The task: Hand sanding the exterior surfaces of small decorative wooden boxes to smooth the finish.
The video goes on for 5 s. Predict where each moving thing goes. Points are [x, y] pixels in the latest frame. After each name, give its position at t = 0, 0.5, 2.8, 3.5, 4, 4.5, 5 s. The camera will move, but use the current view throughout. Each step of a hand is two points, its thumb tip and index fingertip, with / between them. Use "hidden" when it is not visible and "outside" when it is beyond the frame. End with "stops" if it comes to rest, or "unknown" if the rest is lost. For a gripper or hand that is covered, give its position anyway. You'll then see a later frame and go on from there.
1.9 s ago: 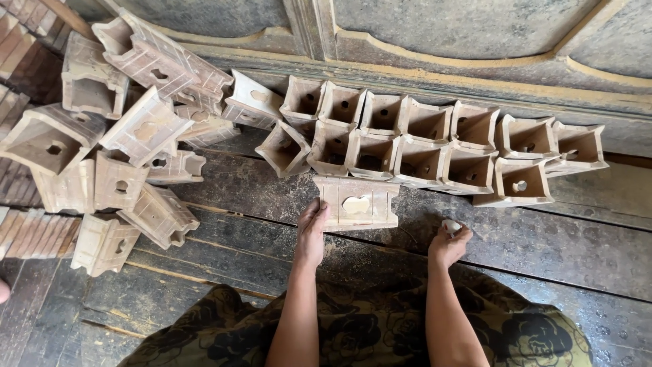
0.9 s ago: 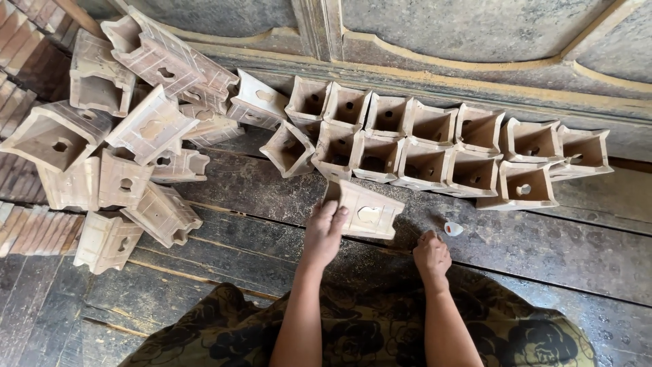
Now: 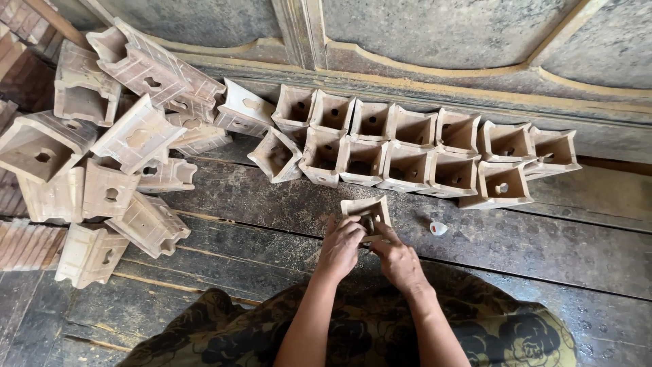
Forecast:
carved wooden box: [366, 215] [546, 230] hidden [449, 198] stops
carved wooden box: [43, 148] hidden [201, 206] [312, 223] [317, 215] [313, 205] [324, 221]
thin metal file: [371, 240] hidden hidden [335, 216] hidden hidden hidden
left hand: [355, 238]/[364, 239] [362, 214]/[353, 194] [173, 221]/[186, 202] [282, 229]/[301, 219] [301, 222]/[308, 215] [298, 211]/[304, 200] [299, 222]/[313, 219]
right hand: [376, 247]/[373, 251] [542, 271]/[539, 258] [366, 217]/[365, 210] [345, 230]/[340, 218] [351, 232]/[342, 215] unknown

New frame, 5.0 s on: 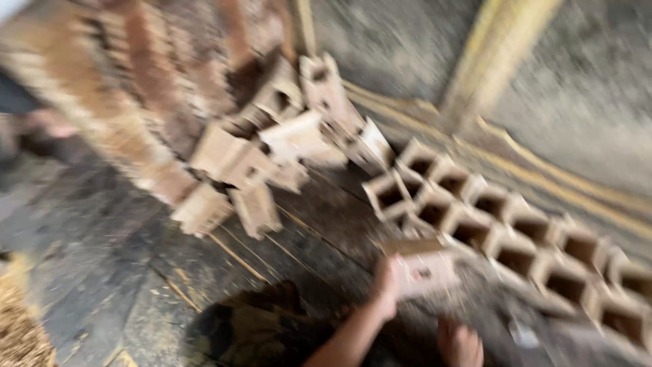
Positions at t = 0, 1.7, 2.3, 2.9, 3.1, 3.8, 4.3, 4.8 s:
carved wooden box: [421, 269] [445, 275] [442, 259] [435, 254] [435, 259] [434, 257] [430, 257] [425, 268]
thin metal file: hidden hidden [436, 263] [439, 286] [439, 294] [422, 271] [445, 273] [468, 274]
left hand: [394, 258]/[406, 261] [405, 249]/[433, 260] [413, 242]/[412, 244] [403, 239]/[419, 243] [404, 239]/[427, 247] [412, 244]/[434, 248] [408, 241]/[405, 258] [412, 256]/[413, 268]
right hand: [451, 315]/[453, 314] [493, 321]/[494, 304] [443, 283]/[441, 261] [427, 344]/[422, 343] [455, 300]/[452, 292] [433, 291]/[428, 270] [448, 328]/[444, 326] [472, 289]/[469, 277]

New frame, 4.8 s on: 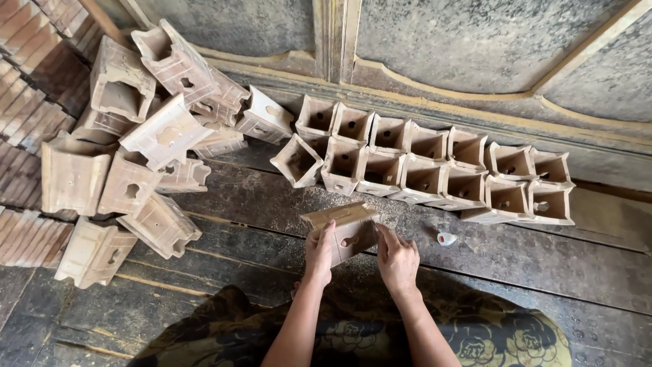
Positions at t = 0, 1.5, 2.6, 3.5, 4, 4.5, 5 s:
thin metal file: [375, 224] [380, 226] [381, 242] [354, 228] [349, 230] [343, 232] [365, 230]
left hand: [328, 225]/[334, 235] [335, 226]/[341, 235] [310, 224]/[325, 223] [341, 223]/[361, 234] [323, 227]/[342, 216] [324, 228]/[351, 236] [324, 221]/[339, 222]
right hand: [382, 236]/[376, 226] [385, 234]/[380, 226] [388, 247]/[386, 237] [368, 244]/[357, 233] [376, 257]/[364, 253] [355, 248]/[350, 233] [351, 251]/[342, 247]

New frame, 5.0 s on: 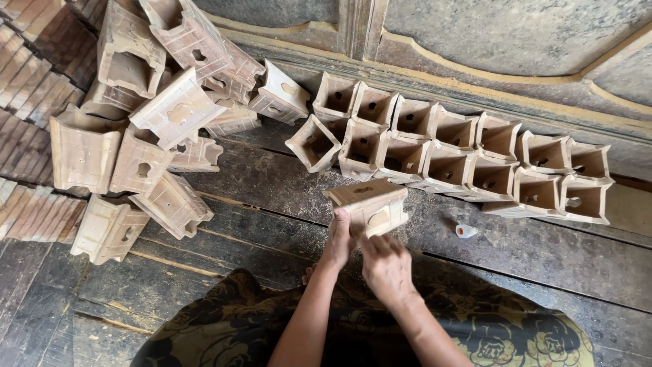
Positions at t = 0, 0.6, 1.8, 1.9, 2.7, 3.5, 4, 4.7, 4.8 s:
carved wooden box: [369, 208] [374, 217] [372, 230] [373, 234] [374, 229] [371, 224] [369, 221] [364, 223] [363, 222]
thin metal file: [387, 219] [415, 218] [420, 230] [393, 230] [397, 237] [413, 247] [391, 243] [411, 237] [400, 247]
left hand: [343, 208]/[357, 208] [370, 227]/[365, 224] [360, 219]/[353, 229] [365, 223]/[355, 234] [365, 219]/[353, 233] [357, 216]/[349, 230] [355, 216]/[348, 229] [344, 217]/[347, 218] [344, 219]/[347, 221]
right hand: [370, 240]/[360, 235] [423, 229]/[419, 223] [429, 232]/[422, 228] [418, 229]/[410, 227] [409, 238]/[407, 239] [412, 236]/[410, 238] [406, 241]/[402, 243] [416, 232]/[411, 233] [408, 247]/[405, 248]

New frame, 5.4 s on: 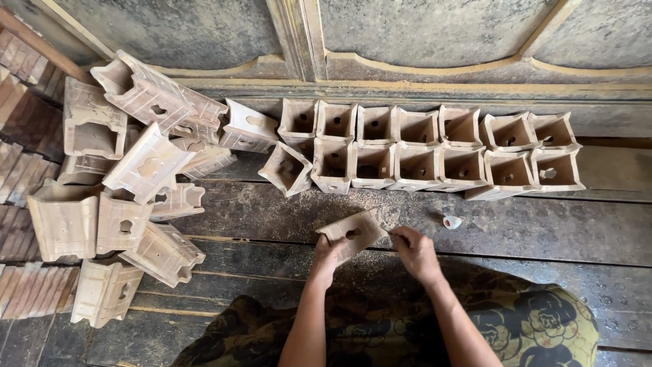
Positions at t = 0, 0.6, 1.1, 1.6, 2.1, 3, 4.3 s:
carved wooden box: [351, 234] [347, 226] [351, 226] [343, 222] stops
thin metal file: [388, 232] [373, 218] [375, 221] [364, 225] [352, 229] hidden hidden
left hand: [348, 236]/[340, 235] [333, 230]/[343, 217] [340, 225]/[352, 226] [310, 235]/[327, 220] [322, 233]/[351, 234] [315, 225]/[341, 221] [314, 232]/[331, 214]
right hand: [392, 237]/[389, 232] [384, 228]/[376, 219] [386, 233]/[376, 223] [397, 260]/[396, 270] [367, 243]/[358, 226] [367, 291]/[361, 291] [359, 303]/[350, 299]

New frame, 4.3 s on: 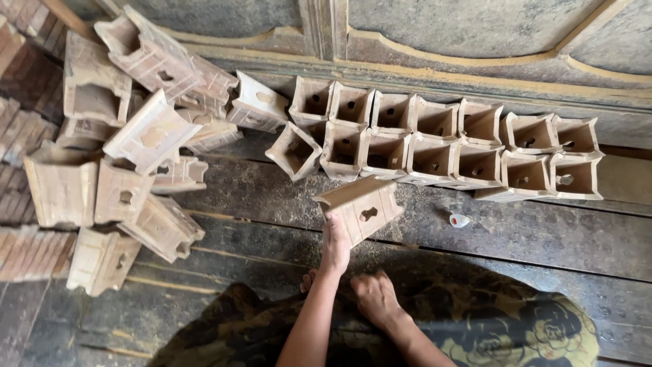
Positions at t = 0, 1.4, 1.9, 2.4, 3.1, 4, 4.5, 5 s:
carved wooden box: [360, 210] [365, 209] [350, 224] [364, 224] [360, 225] [362, 226] [368, 225] [370, 227]
thin metal file: hidden hidden [409, 242] [407, 234] [384, 223] [380, 238] [368, 231] [367, 231]
left hand: [329, 217]/[346, 198] [362, 218]/[364, 220] [347, 217]/[343, 220] [375, 235]/[352, 217] [352, 235]/[349, 225] [353, 234]/[350, 227] [351, 222]/[359, 214] [349, 228]/[360, 239]
right hand: [365, 290]/[357, 286] [400, 276]/[395, 279] [416, 245]/[415, 244] [411, 241]/[409, 234] [391, 233]/[385, 226] [389, 253]/[381, 249] [373, 241]/[368, 235] [372, 248]/[364, 242]

